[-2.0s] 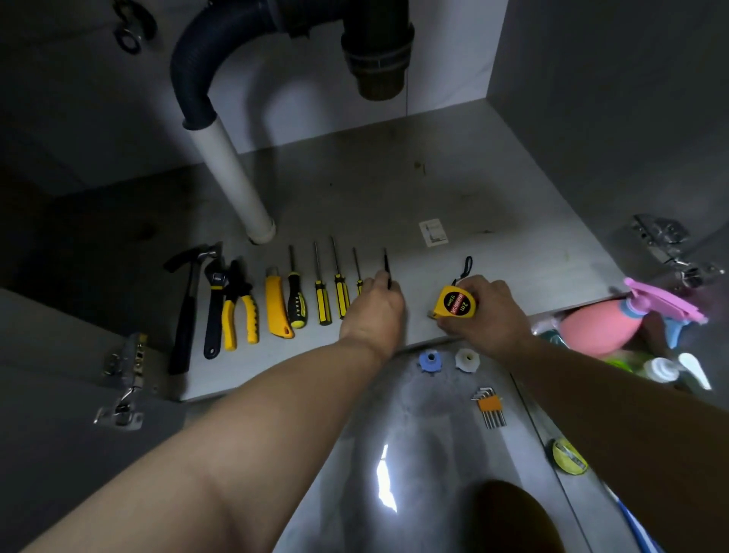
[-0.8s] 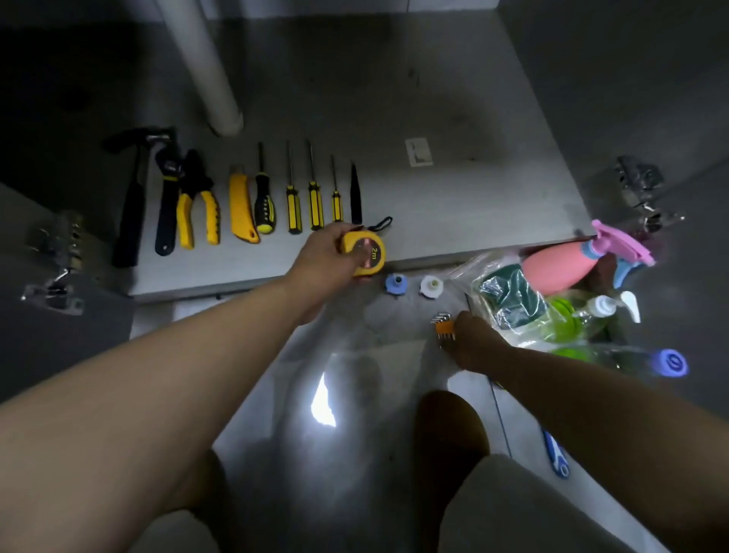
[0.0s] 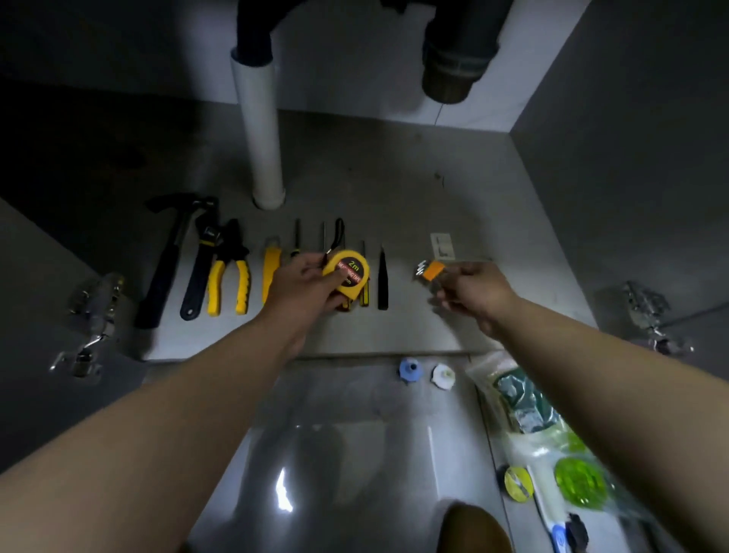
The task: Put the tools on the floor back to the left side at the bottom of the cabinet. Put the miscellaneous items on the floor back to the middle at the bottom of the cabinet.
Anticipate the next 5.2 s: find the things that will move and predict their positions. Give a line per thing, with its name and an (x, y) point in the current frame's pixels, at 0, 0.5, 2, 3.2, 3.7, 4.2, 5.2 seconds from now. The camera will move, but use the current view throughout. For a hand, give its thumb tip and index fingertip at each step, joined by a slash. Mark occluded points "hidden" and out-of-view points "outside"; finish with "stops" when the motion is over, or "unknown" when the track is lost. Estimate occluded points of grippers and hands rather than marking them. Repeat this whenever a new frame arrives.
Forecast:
yellow tape measure: (347, 273) (332, 253) (365, 219) stops
hex key set in orange holder: (432, 270) (406, 235) hidden (405, 234) stops
blue plastic fitting: (410, 369) (410, 369) (410, 369) hidden (383, 419) (374, 344) (379, 326)
white plastic fitting: (443, 376) (443, 376) (443, 376) (439, 381) (423, 423) (431, 287) (408, 258)
left hand: (344, 269)/(334, 260) (323, 255)/(319, 243) (339, 333)/(332, 347) (407, 401)/(430, 365) (386, 421)/(380, 414) (374, 331)/(362, 342) (400, 327)/(388, 325)
right hand: (436, 280)/(433, 280) (414, 245)/(416, 234) (381, 232)/(379, 205) (460, 401)/(442, 379) (438, 425)/(430, 412) (441, 289)/(436, 286) (410, 330)/(386, 304)

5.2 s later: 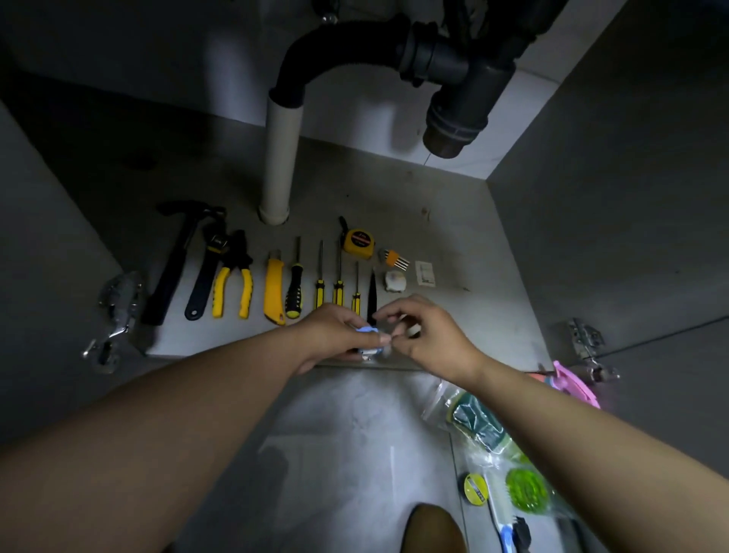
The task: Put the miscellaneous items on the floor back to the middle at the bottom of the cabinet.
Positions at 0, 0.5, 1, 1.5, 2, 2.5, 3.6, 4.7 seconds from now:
blue plastic fitting: (370, 339) (393, 334) (391, 311) stops
blue and white brush: (502, 519) (502, 519) (502, 519) (502, 519) (502, 519) (512, 529) (445, 298) (423, 299)
left hand: (391, 341)/(378, 338) (372, 336)/(372, 337) (336, 380)/(356, 353) (378, 429)/(365, 411) (552, 539)/(544, 525) (451, 488)/(462, 478) (346, 410)/(363, 345) (362, 414)/(362, 359)
right hand: (398, 343)/(380, 319) (400, 334)/(398, 331) (402, 309)/(398, 308) (503, 413)/(498, 396) outside outside (438, 319)/(441, 326) (489, 446)/(500, 463)

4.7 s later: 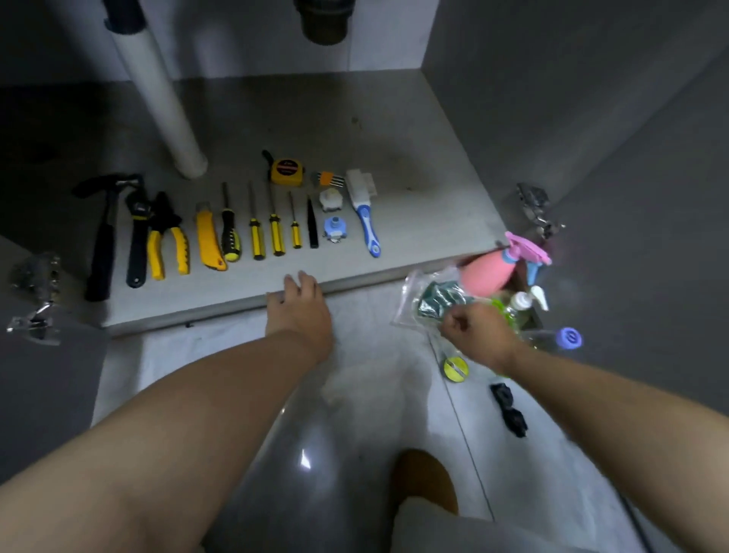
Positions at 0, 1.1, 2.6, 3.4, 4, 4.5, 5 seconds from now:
black plastic piece: (509, 409) (383, 368) (330, 224) (374, 218) (387, 227) stops
yellow-labelled tape roll: (456, 368) (455, 368) (385, 183) (378, 186) stops
bagged green and yellow sponges: (439, 300) (439, 300) (439, 300) (439, 300) (439, 300) (438, 307) (415, 323)
left hand: (318, 328)/(308, 280) (394, 353)/(393, 358) (319, 235)/(321, 227) (357, 241)/(355, 236) (350, 299)/(355, 272) (352, 309)/(358, 286) (355, 315)/(361, 288)
right hand: (446, 325)/(457, 336) (443, 392)/(455, 378) (378, 193)/(383, 177) (373, 222)/(379, 226) (406, 229)/(404, 225) (436, 308)/(470, 293) (409, 331)/(430, 332)

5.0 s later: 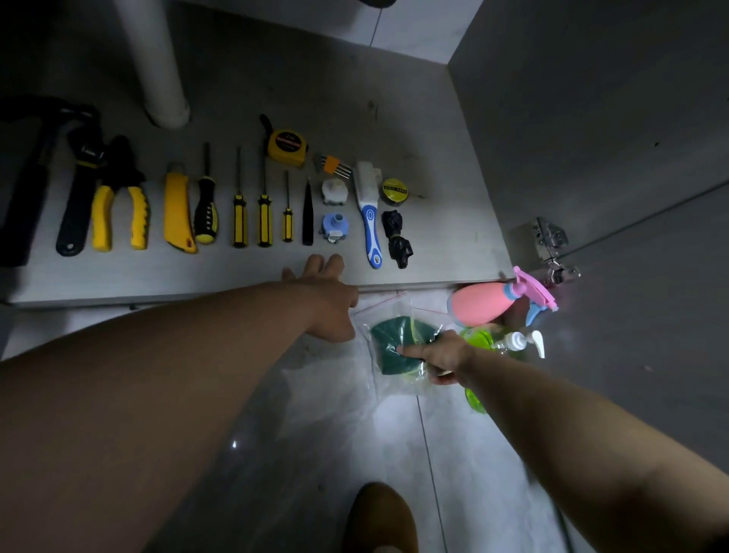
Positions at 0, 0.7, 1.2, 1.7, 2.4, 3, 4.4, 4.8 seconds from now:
bagged green and yellow sponges: (402, 344) (491, 271) hidden hidden hidden (583, 260) (495, 170) (488, 169)
left hand: (345, 333)/(354, 300) (486, 398)/(414, 359) unknown
right hand: (396, 354)/(415, 356) (550, 294)/(475, 284) unknown

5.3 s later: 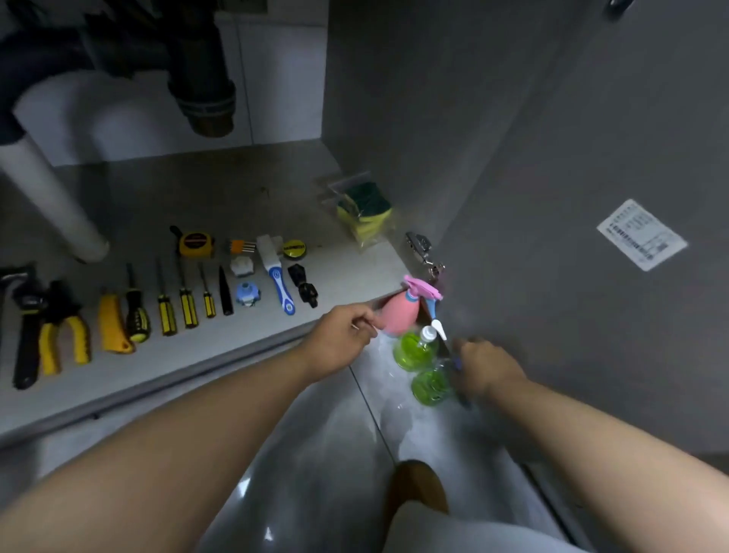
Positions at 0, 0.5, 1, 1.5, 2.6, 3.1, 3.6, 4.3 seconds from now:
clear bottle with blue cap: (436, 381) (403, 381) (318, 288) (255, 256) (276, 263) (321, 266) (380, 235) (382, 237)
pump bottle of green soap: (415, 349) (415, 349) (412, 348) (384, 354) (300, 220) stops
left hand: (359, 332)/(380, 331) (390, 404)/(387, 327) (328, 307)/(314, 270) (260, 242)/(247, 239) (282, 251)/(274, 243) (319, 276)/(305, 250) (290, 269)/(290, 265) (297, 287)/(300, 284)
right hand: (454, 367)/(459, 359) (411, 336)/(429, 332) (427, 332)/(433, 313) (389, 295)/(386, 299) (301, 170)/(303, 180) (331, 223)/(332, 214) (394, 201)/(395, 197) (396, 290)/(418, 300)

